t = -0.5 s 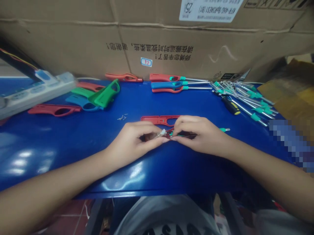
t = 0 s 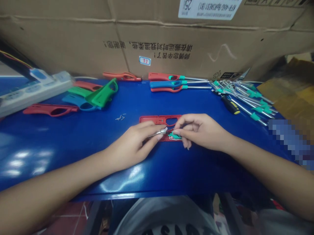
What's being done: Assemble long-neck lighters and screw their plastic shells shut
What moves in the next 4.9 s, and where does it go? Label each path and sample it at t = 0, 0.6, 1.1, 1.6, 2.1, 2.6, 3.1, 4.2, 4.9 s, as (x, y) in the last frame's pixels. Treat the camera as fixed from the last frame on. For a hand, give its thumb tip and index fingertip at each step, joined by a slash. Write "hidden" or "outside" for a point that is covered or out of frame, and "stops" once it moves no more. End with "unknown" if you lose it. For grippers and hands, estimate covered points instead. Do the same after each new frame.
small translucent gas tank: (157, 133) (156, 135) (157, 138) (158, 138) (159, 138) (161, 138) (162, 140) (160, 134) (159, 133)
left hand: (161, 137)/(169, 131) (162, 139)/(168, 131) (163, 143)/(170, 136) (163, 142)/(170, 135) (164, 143)/(173, 136) (164, 143)/(171, 140) (165, 145)/(171, 141) (164, 138)/(169, 135) (165, 136)/(168, 135)
right hand: (173, 132)/(176, 133) (172, 138)/(175, 138) (173, 136)/(174, 138) (173, 137)/(174, 138) (173, 136)/(174, 139) (173, 137)/(174, 141) (173, 138)/(174, 142) (173, 131)/(174, 135) (172, 131)/(173, 132)

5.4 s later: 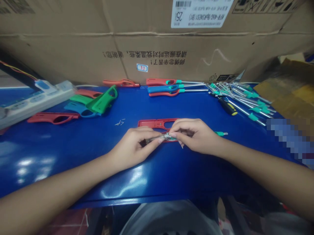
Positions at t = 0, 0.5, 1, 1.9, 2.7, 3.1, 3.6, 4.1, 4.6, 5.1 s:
left hand: (163, 141)/(168, 139) (163, 140)/(167, 138) (163, 140)/(167, 139) (162, 142)/(167, 139) (156, 143)/(159, 140) (156, 141)/(158, 139) (156, 140)/(157, 139) (157, 140)/(158, 138) (157, 140)/(158, 139) (155, 140)/(155, 140)
right hand: (171, 135)/(172, 139) (170, 138)/(169, 138) (171, 134)/(170, 139) (169, 139)/(169, 139) (173, 135)/(169, 136) (173, 150)/(159, 140) (173, 152)/(159, 139) (173, 148)/(159, 138) (174, 143)/(161, 138) (175, 141)/(162, 139)

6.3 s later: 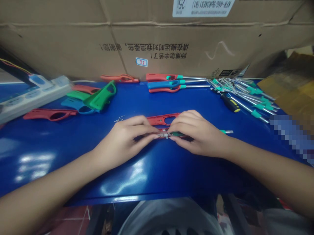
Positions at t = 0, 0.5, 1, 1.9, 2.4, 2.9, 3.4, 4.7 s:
small translucent gas tank: (159, 135) (159, 136) (159, 136) (159, 135) (159, 136) (163, 135) hidden (153, 136)
left hand: (156, 137)/(162, 133) (157, 137)/(160, 135) (157, 137)/(158, 135) (156, 136)/(160, 137) (154, 136)/(159, 135) (158, 141)/(172, 137) (157, 141)/(171, 136) (140, 128)/(138, 126)
right hand: (173, 138)/(169, 136) (174, 139)/(164, 133) (175, 140)/(164, 134) (179, 133)/(181, 134) (180, 133)/(181, 134) (180, 134)/(179, 136) (182, 133)/(179, 134) (185, 120)/(173, 109)

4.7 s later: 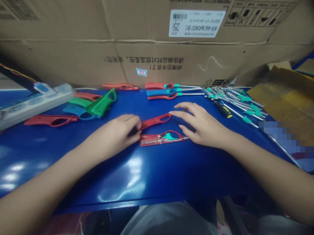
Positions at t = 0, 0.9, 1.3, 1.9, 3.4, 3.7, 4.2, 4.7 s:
red lighter body with long metal neck: (167, 138) (165, 140) (163, 140) (163, 140) (167, 139) (164, 144) (167, 135) (167, 130)
red lighter shell cover half: (154, 121) (158, 136) (157, 138) (158, 139) (162, 137) (160, 144) (161, 135) (159, 131)
left hand: (139, 133)/(138, 132) (152, 145)/(157, 133) (151, 145)/(154, 137) (150, 146)/(152, 140) (159, 146)/(158, 133) (161, 151)/(158, 142) (156, 143)/(155, 137) (154, 139)/(154, 132)
right hand: (182, 125)/(171, 115) (172, 142)/(169, 131) (169, 144)/(167, 133) (170, 144)/(166, 133) (178, 136)/(174, 139) (172, 147)/(166, 146) (180, 133)/(179, 135) (189, 128)/(185, 118)

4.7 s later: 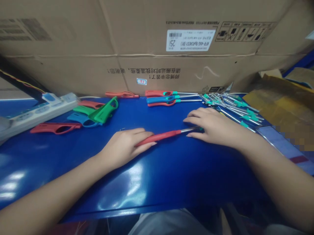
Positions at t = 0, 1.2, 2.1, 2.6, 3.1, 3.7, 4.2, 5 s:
red lighter body with long metal neck: (167, 136) (164, 138) (169, 143) (170, 142) (171, 143) (173, 144) stops
red lighter shell cover half: (159, 137) (157, 139) (163, 144) (164, 143) (165, 143) (166, 144) stops
black and yellow screwdriver: (220, 115) (220, 115) (220, 115) (220, 115) (220, 115) (229, 97) (233, 86) (238, 87)
left hand: (155, 144)/(154, 138) (155, 146)/(155, 142) (158, 151)/(162, 141) (156, 151)/(158, 142) (155, 149)/(159, 139) (151, 154)/(161, 140) stops
right hand: (188, 134)/(184, 124) (180, 137)/(179, 134) (183, 141)/(185, 141) (186, 138)/(189, 137) (191, 136)/(192, 134) (224, 103)/(224, 101) (230, 87)/(238, 93) (233, 88)/(243, 92)

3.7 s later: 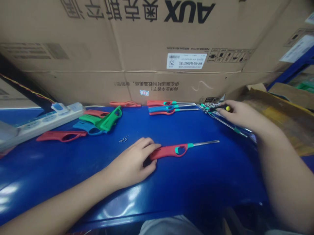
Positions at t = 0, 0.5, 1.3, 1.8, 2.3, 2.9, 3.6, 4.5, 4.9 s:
red lighter body with long metal neck: (174, 151) (175, 151) (175, 150) (174, 153) (171, 155) (181, 153) stops
red lighter shell cover half: (168, 151) (169, 151) (169, 151) (169, 154) (169, 154) (177, 154) stops
black and yellow screwdriver: (222, 108) (225, 98) (229, 99) (164, 124) (148, 123) (188, 121) (187, 126) (190, 125) (191, 127)
small silver screw: hidden hidden hidden hidden (126, 134) (160, 137) (161, 148) (161, 148) (163, 152)
left hand: (154, 160)/(163, 147) (156, 159)/(163, 148) (156, 159)/(164, 148) (162, 164)/(167, 152) (162, 165)/(166, 154) (163, 154)/(168, 145) (162, 148)/(163, 150) (162, 150)/(163, 152) (163, 154)/(164, 158)
right hand: (218, 112)/(219, 110) (222, 99)/(229, 104) (225, 100)/(233, 103) (167, 116)/(166, 118) (153, 118)/(152, 118) (197, 112)/(191, 116) (194, 116)/(189, 120) (197, 114)/(193, 119) (197, 116)/(194, 118)

